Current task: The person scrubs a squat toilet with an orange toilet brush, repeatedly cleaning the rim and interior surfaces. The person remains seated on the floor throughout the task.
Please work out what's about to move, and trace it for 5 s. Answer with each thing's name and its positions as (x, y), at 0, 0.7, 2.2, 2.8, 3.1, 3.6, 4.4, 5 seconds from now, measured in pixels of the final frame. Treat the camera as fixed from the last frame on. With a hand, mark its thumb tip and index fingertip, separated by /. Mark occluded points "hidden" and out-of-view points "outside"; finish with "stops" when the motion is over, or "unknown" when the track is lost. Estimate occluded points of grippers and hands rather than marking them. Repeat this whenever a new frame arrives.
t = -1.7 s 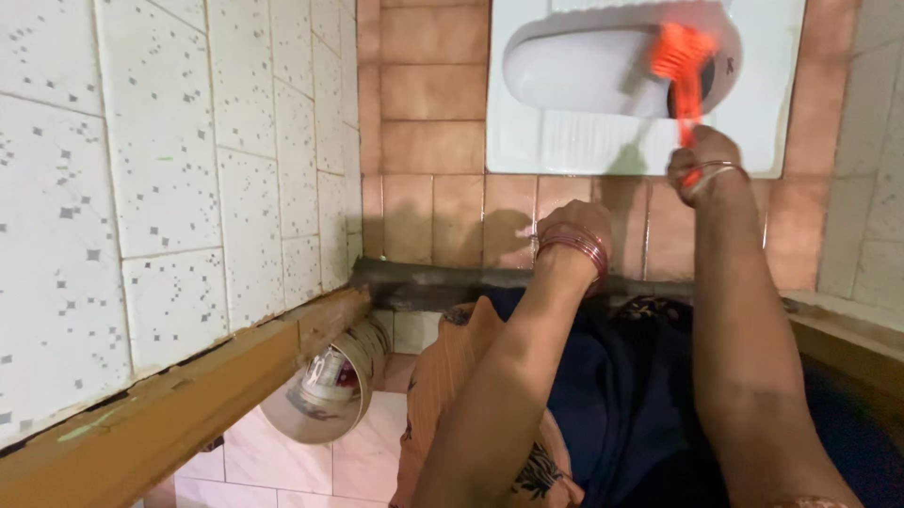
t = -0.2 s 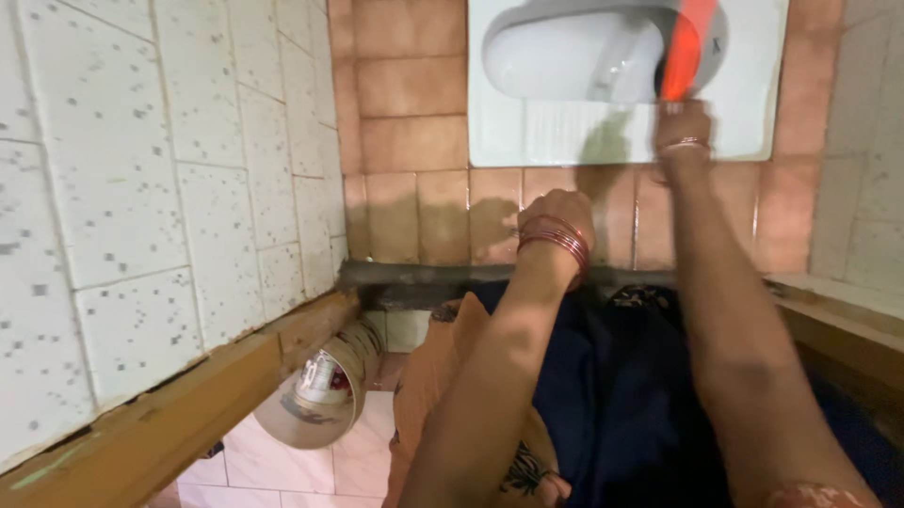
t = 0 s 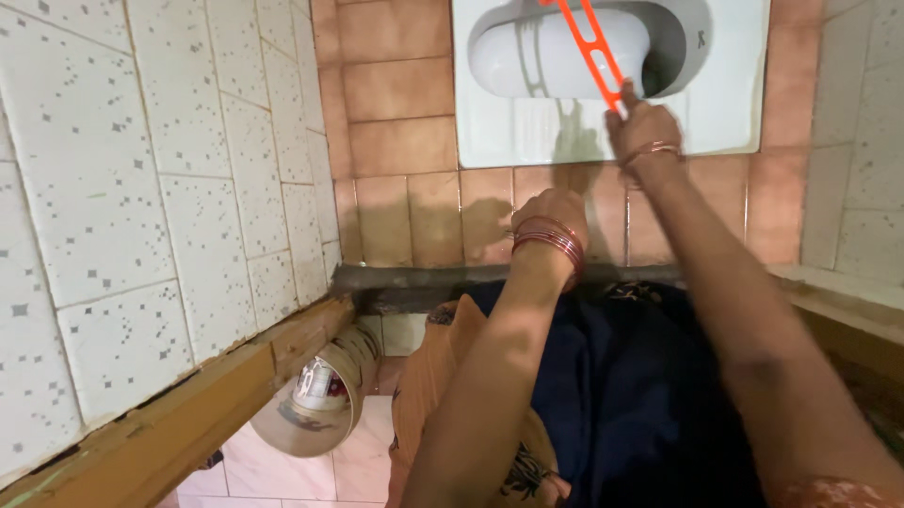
orange toilet brush: (589, 37) (788, 38) (540, 233) (508, 180) (526, 241) (516, 210) (539, 225) (566, 192)
left hand: (570, 215)/(570, 216) (573, 225)/(575, 223) (604, 274)/(570, 282) (536, 258)/(491, 218) (560, 321)/(523, 281) (539, 277)/(503, 247) (566, 280)/(532, 255) (594, 254)/(560, 236)
right hand: (621, 110)/(641, 88) (771, 114)/(797, 104) (563, 331)/(576, 320) (595, 357)/(607, 312) (614, 325)/(625, 284) (574, 341)/(577, 293) (545, 328)/(602, 269) (576, 307)/(623, 269)

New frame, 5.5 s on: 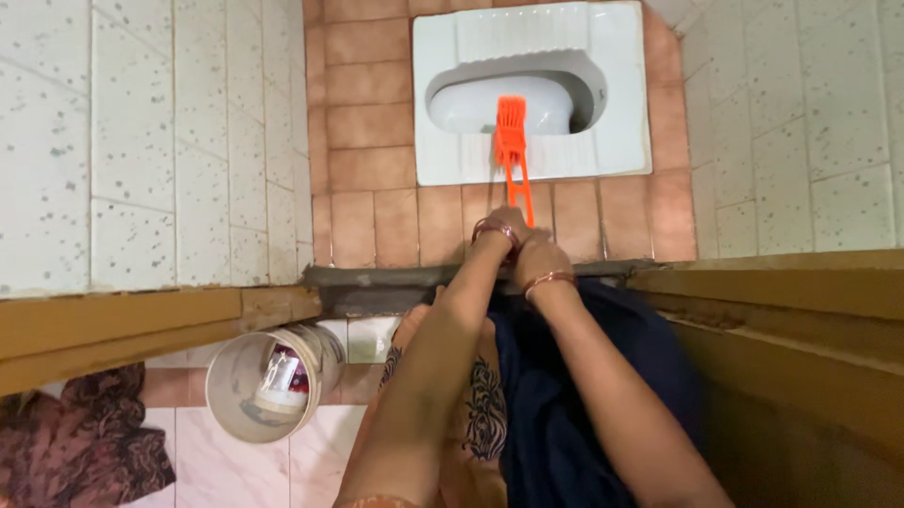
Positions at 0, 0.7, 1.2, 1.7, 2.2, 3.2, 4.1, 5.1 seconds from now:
orange toilet brush: (516, 167) (557, 197) (580, 187) (601, 195) (596, 183) (644, 167) (663, 72) (441, 185)
left hand: (539, 222)/(514, 218) (586, 276)/(558, 273) (592, 274)/(567, 276) (600, 278)/(583, 271) (598, 262)/(588, 260) (614, 273)/(625, 228) (588, 250)/(593, 235) (493, 165)/(498, 140)
right hand: (528, 249)/(545, 237) (556, 294)/(576, 287) (571, 277)/(594, 279) (586, 279)/(600, 288) (596, 270)/(607, 278) (625, 244)/(643, 255) (670, 144)/(682, 142) (489, 280)/(500, 265)

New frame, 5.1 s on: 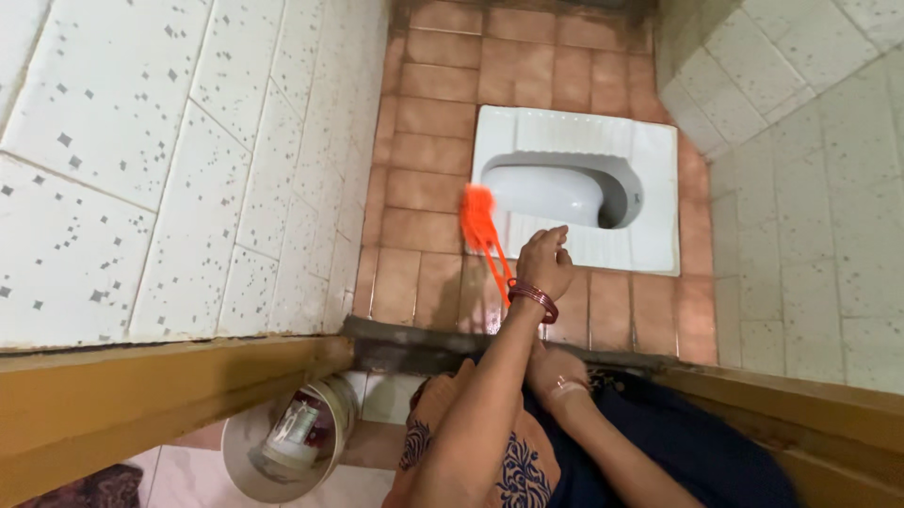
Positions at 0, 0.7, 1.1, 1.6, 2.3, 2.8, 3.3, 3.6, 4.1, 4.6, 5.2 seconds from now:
orange toilet brush: (490, 254) (669, 165) (545, 155) (669, 179) (717, 345) (471, 290) (449, 121) (567, 86) (588, 81) (645, 90) (696, 253)
left hand: (558, 248)/(565, 227) (535, 231)/(538, 206) (546, 236)/(550, 207) (547, 234)/(548, 210) (546, 235)/(548, 213) (539, 232)/(540, 207) (491, 214)/(486, 188) (516, 220)/(516, 193) (536, 236)/(540, 211) (533, 238)/(538, 216) (555, 245)/(561, 226)
right hand: (529, 355)/(537, 340) (648, 229)/(653, 229) (528, 224)/(534, 210) (664, 251)/(674, 233) (724, 404)/(732, 414) (534, 386)/(539, 372) (491, 172)/(501, 187) (577, 138)/(583, 145) (578, 140)/(584, 146) (654, 151)/(660, 153) (695, 315)/(698, 318)

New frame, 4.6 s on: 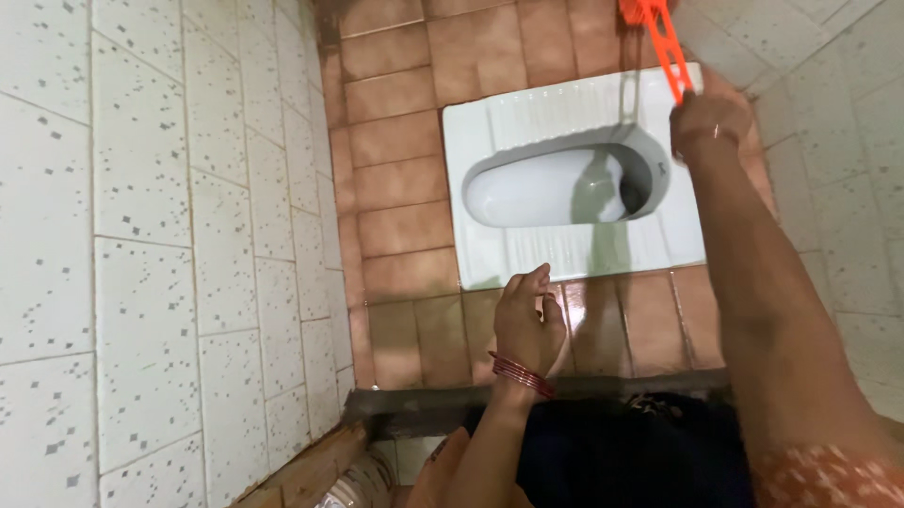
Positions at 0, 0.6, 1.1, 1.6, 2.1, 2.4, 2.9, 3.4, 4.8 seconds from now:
orange toilet brush: (664, 40) (773, 253) (706, 369) (729, 348) (600, 336) (510, 294) (350, 252) (440, 106) (727, 224)
left hand: (545, 297)/(547, 266) (577, 300)/(580, 272) (691, 395)/(667, 400) (655, 382)/(648, 342) (536, 377)/(525, 334) (468, 355)/(442, 353) (370, 302)/(366, 319) (454, 148)/(451, 164) (686, 283)/(687, 291)
right hand: (691, 118)/(698, 117) (785, 338)/(789, 336) (616, 463)/(638, 454) (725, 438)/(727, 407) (701, 441)/(697, 405) (671, 437)/(669, 398) (596, 468)/(589, 426) (617, 478)/(601, 421) (760, 408)/(750, 397)

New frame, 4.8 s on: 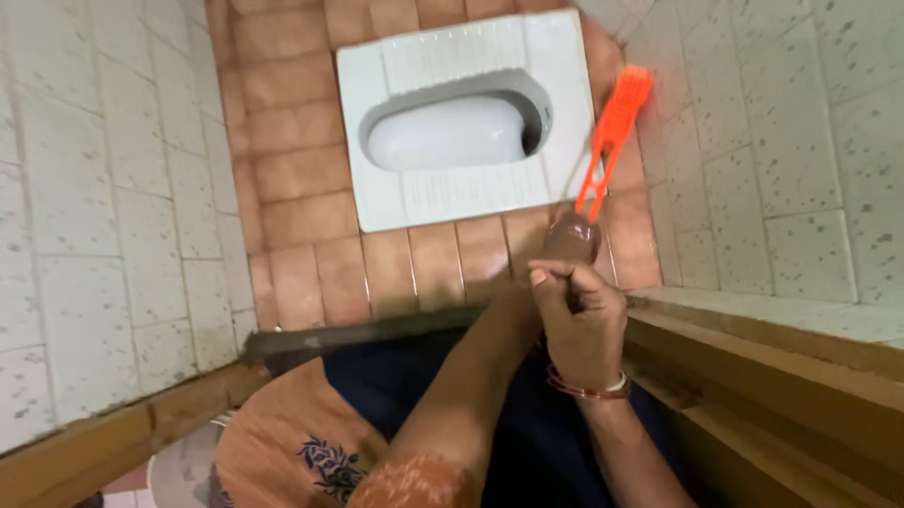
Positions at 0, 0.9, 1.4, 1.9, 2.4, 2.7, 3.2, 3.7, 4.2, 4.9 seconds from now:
orange toilet brush: (605, 158) (499, 226) (359, 287) (288, 178) outside outside (599, 111) (622, 301) (630, 272) (446, 87)
left hand: (573, 215)/(576, 223) (491, 261)/(497, 268) (435, 283)/(438, 265) (413, 221)/(415, 198) (371, 210)/(363, 194) (382, 218)/(378, 204) (405, 219)/(398, 201) (436, 241)/(428, 226) (400, 235)/(393, 220) (364, 201)/(358, 189)
right hand: (539, 275)/(535, 269) (468, 296)/(486, 272) (430, 352)/(441, 320) (347, 249)/(359, 225) (399, 9)/(410, 1) outside (601, 210)/(627, 196) (626, 377)/(642, 385) (627, 338)/(639, 356) (451, 191)/(458, 190)

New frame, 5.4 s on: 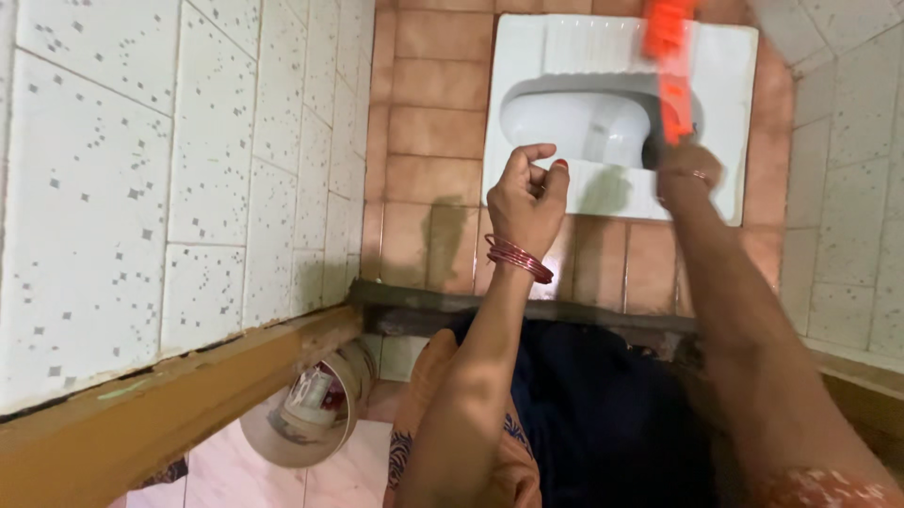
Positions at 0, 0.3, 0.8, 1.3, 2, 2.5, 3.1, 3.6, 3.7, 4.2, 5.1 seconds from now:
orange toilet brush: (672, 73) (729, 107) (557, 215) (729, 306) (507, 94) (775, 100) (691, 333) (580, 160) (586, 154) (650, 152) (758, 90)
left hand: (562, 167)/(553, 156) (562, 161)/(553, 151) (554, 158)/(544, 144) (548, 159)/(539, 146) (546, 148)/(537, 136) (546, 149)/(537, 137) (544, 151)/(534, 138) (532, 148)/(521, 136) (530, 144)/(520, 134) (539, 150)/(530, 138) (533, 142)/(523, 130)
right hand: (676, 173)/(691, 147) (710, 186)/(725, 181) (595, 281)/(600, 257) (727, 395)/(745, 386) (557, 184)/(559, 154) (792, 193)/(805, 189) (727, 450)/(732, 426) (612, 201)/(616, 202) (611, 186)/(606, 194) (650, 175)/(642, 179) (736, 142)/(728, 150)

